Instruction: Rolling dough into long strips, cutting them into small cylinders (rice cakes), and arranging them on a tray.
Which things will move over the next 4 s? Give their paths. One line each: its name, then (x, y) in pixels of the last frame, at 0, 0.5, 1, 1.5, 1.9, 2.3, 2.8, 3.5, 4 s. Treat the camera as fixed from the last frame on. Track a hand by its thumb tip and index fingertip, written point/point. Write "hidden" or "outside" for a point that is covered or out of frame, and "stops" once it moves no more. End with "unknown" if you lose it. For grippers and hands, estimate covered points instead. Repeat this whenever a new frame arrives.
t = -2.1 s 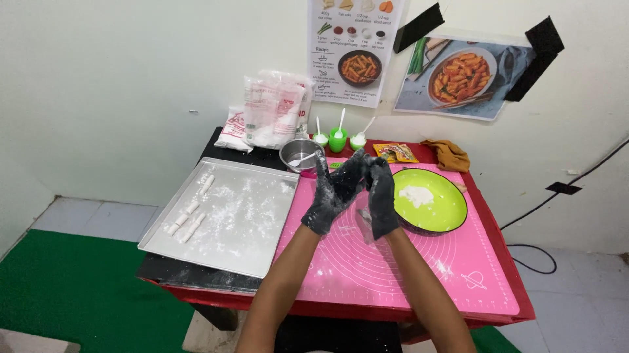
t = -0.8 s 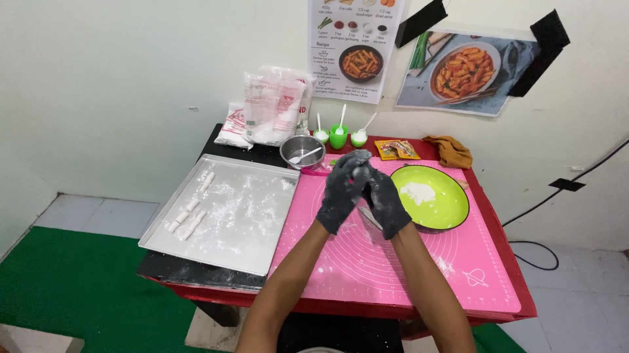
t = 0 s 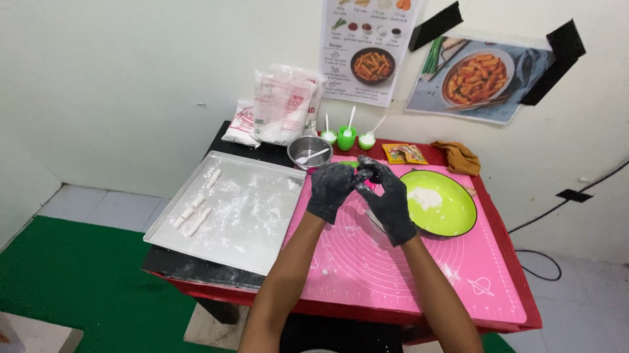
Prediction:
small white dough piece: hidden hidden hidden (378, 174) (363, 173) (348, 172) hidden hidden hidden
left hand: (360, 174)/(350, 170) (340, 147)/(355, 165) (317, 152)/(364, 142) (361, 144)/(357, 155) (359, 155)/(360, 163) (349, 147)/(363, 145) (317, 152)/(365, 143) (401, 188)/(399, 171) (322, 155)/(334, 158)
right hand: (353, 182)/(362, 163) (389, 166)/(373, 159) (353, 178)/(349, 168) (394, 165)/(378, 159) (395, 164)/(357, 171) (371, 175)/(373, 158) (400, 165)/(390, 164) (408, 161)/(377, 163) (392, 168)/(371, 159)

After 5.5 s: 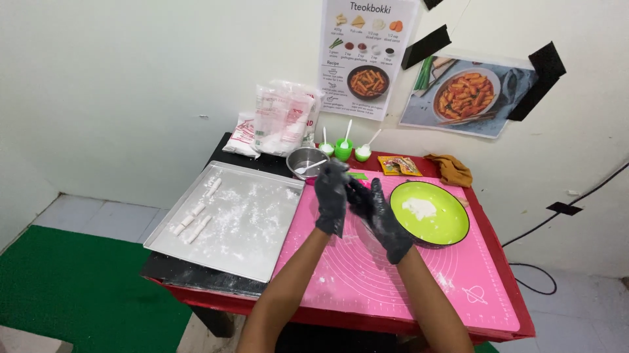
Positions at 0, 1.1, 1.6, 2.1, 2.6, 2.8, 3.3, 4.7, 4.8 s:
left hand: (346, 168)/(348, 166) (356, 189)/(357, 172) (338, 174)/(336, 166) (308, 159)/(335, 164) (311, 161)/(350, 152) (329, 164)/(358, 157) (348, 178)/(347, 175) (368, 182)/(370, 178) (342, 168)/(338, 170)
right hand: (377, 176)/(350, 176) (401, 170)/(393, 184) (371, 180)/(342, 185) (344, 195)/(343, 188) (379, 184)/(374, 192) (390, 176)/(387, 194) (370, 177)/(345, 186) (381, 176)/(361, 183) (370, 173)/(349, 181)

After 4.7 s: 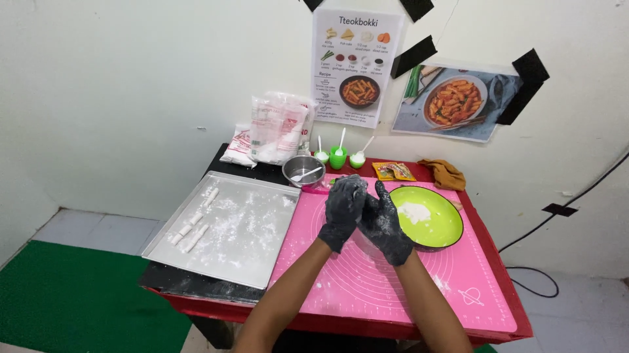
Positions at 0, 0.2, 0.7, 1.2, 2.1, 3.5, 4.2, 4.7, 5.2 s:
small white dough piece: hidden hidden (354, 189) hidden hidden (338, 183) hidden hidden hidden
left hand: (363, 187)/(364, 183) (338, 175)/(334, 176) (335, 164)/(362, 169) (333, 169)/(362, 162) (330, 172)/(341, 179) (352, 177)/(349, 177) (342, 175)/(376, 177) (373, 195)/(369, 187) (324, 165)/(338, 189)
right hand: (375, 180)/(356, 187) (364, 178)/(345, 186) (347, 198)/(349, 175) (402, 178)/(394, 195) (369, 189)/(366, 177) (370, 199)/(368, 184) (407, 179)/(400, 189) (388, 180)/(357, 186) (365, 195)/(359, 184)

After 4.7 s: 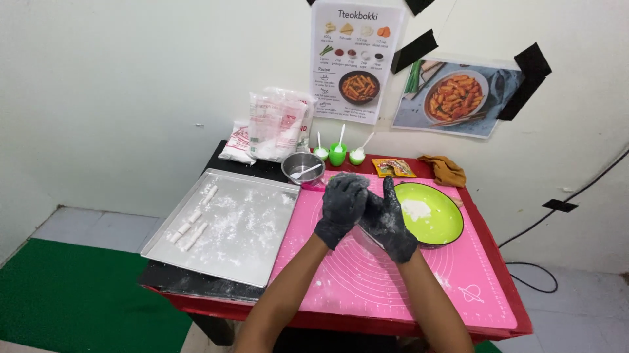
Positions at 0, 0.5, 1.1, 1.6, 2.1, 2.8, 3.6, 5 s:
left hand: (370, 190)/(367, 182) (321, 160)/(336, 183) (315, 164)/(350, 156) (368, 190)/(368, 182) (314, 156)/(328, 177) (336, 169)/(348, 158) (327, 178)/(322, 176) (344, 184)/(342, 181)
right hand: (386, 175)/(354, 181) (362, 190)/(356, 179) (386, 181)/(378, 185) (388, 176)/(359, 180) (364, 191)/(358, 175) (376, 186)/(371, 194) (356, 210)/(357, 191) (369, 175)/(336, 185)

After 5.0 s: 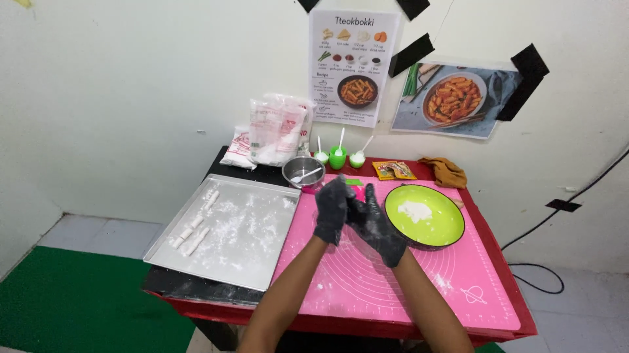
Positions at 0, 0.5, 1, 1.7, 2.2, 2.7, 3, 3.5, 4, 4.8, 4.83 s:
left hand: (344, 187)/(343, 184) (320, 169)/(352, 169) (345, 178)/(353, 166) (350, 179)/(352, 188) (306, 163)/(325, 179) (307, 164)/(353, 151) (316, 169)/(354, 158) (374, 190)/(368, 173) (331, 178)/(335, 181) (318, 170)/(354, 161) (320, 171)/(355, 160)
right hand: (368, 177)/(336, 188) (343, 199)/(342, 176) (391, 174)/(385, 196) (374, 180)/(349, 187) (377, 181)/(345, 183) (339, 200)/(335, 188) (372, 183)/(363, 190) (385, 177)/(367, 182) (363, 185)/(344, 192) (388, 180)/(374, 191) (390, 180)/(376, 195)

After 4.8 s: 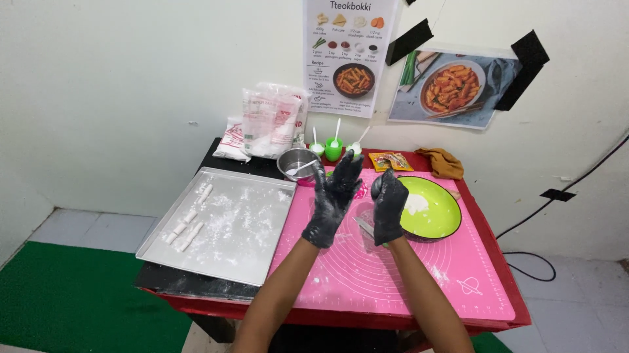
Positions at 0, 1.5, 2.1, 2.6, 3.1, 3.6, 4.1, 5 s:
left hand: (316, 164)/(352, 153) (317, 164)/(348, 154) (348, 180)/(349, 184) (308, 157)/(333, 177) (308, 160)/(338, 153) (376, 192)/(373, 175) (330, 177)/(326, 161) (311, 165)/(342, 153)
right hand: (388, 173)/(373, 189) (378, 172)/(372, 182) (370, 174)/(338, 184) (345, 191)/(342, 178) (363, 179)/(356, 178) (383, 170)/(360, 177) (354, 200)/(350, 189) (376, 174)/(369, 193)

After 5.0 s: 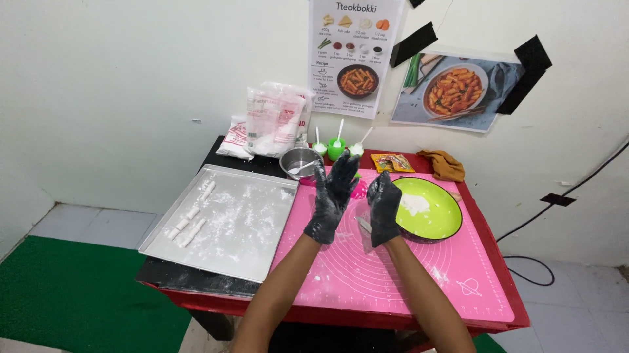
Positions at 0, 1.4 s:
right hand: (380, 174)/(373, 193) (341, 189)/(340, 179)

